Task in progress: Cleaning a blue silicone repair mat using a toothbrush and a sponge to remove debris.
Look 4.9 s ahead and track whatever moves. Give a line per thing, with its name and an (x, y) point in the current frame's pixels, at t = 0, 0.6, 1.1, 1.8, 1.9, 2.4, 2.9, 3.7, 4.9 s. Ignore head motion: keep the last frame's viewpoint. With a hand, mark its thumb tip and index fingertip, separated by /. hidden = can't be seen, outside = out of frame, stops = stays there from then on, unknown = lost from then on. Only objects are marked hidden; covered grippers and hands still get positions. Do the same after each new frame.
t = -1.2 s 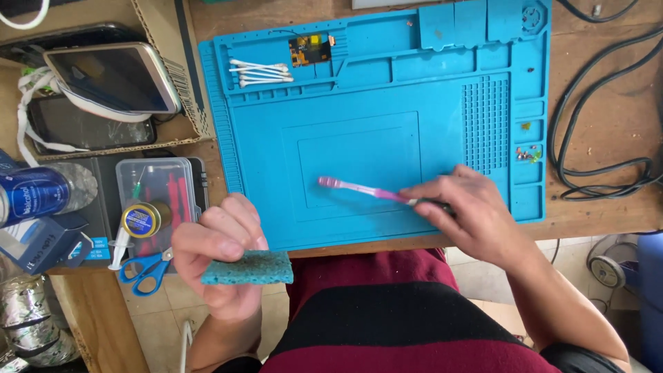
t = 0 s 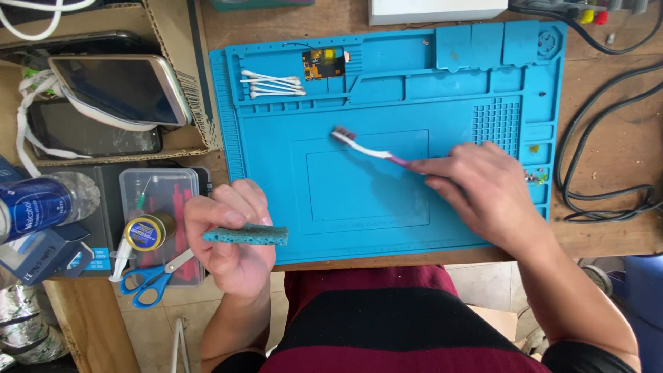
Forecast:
pink and white toothbrush: (400, 162) (445, 173) (457, 204) (424, 244) (460, 155) (404, 199) (436, 236) (315, 231) (404, 146)
blue-green sponge: (246, 235) (265, 228) (296, 224) (277, 238) (265, 250) (218, 272) (208, 279) (161, 297) (181, 280)
left hand: (225, 239)/(238, 223) (246, 229)/(260, 216) (278, 225)/(287, 211) (264, 246)/(265, 226) (249, 253)/(253, 233) (193, 278)/(204, 252) (180, 289)/(197, 259) (123, 323)/(152, 276) (150, 289)/(178, 263)
right hand: (432, 175)/(419, 162) (464, 189)/(480, 174) (491, 217)/(490, 206) (461, 248)/(448, 233) (466, 203)/(461, 183) (416, 241)/(413, 231) (459, 260)/(447, 241) (356, 235)/(342, 217) (430, 195)/(419, 170)

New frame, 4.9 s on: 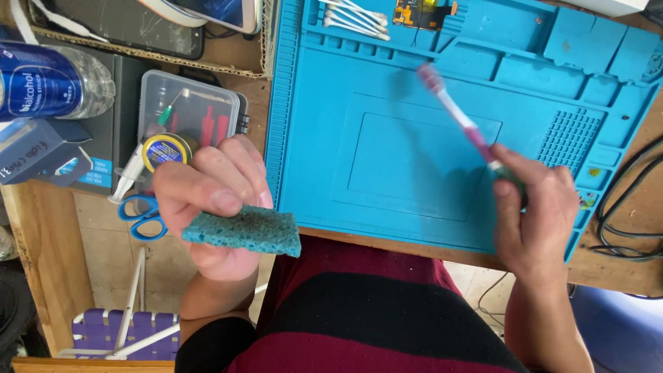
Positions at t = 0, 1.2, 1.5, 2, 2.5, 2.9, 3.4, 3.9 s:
pink and white toothbrush: (474, 136) (399, 227) (462, 198) (469, 162) (398, 210) (395, 118) (341, 161) (328, 218)
blue-green sponge: (242, 231) (265, 210) (265, 200) (270, 218) (234, 206) (221, 191) (229, 193) (223, 193)
left hand: (210, 236)/(235, 209) (240, 209)/(251, 188) (240, 203)/(256, 180) (246, 217)/(258, 193) (208, 206)/(223, 182) (166, 204)/(197, 171) (173, 203)/(203, 172) (171, 203)/(207, 176)
right hand: (488, 195)/(480, 165) (465, 238)/(438, 221) (510, 232)/(496, 216) (501, 205)/(492, 177) (454, 223)/(437, 197) (434, 156)/(421, 123) (386, 192)/(365, 169) (383, 225)/(354, 209)

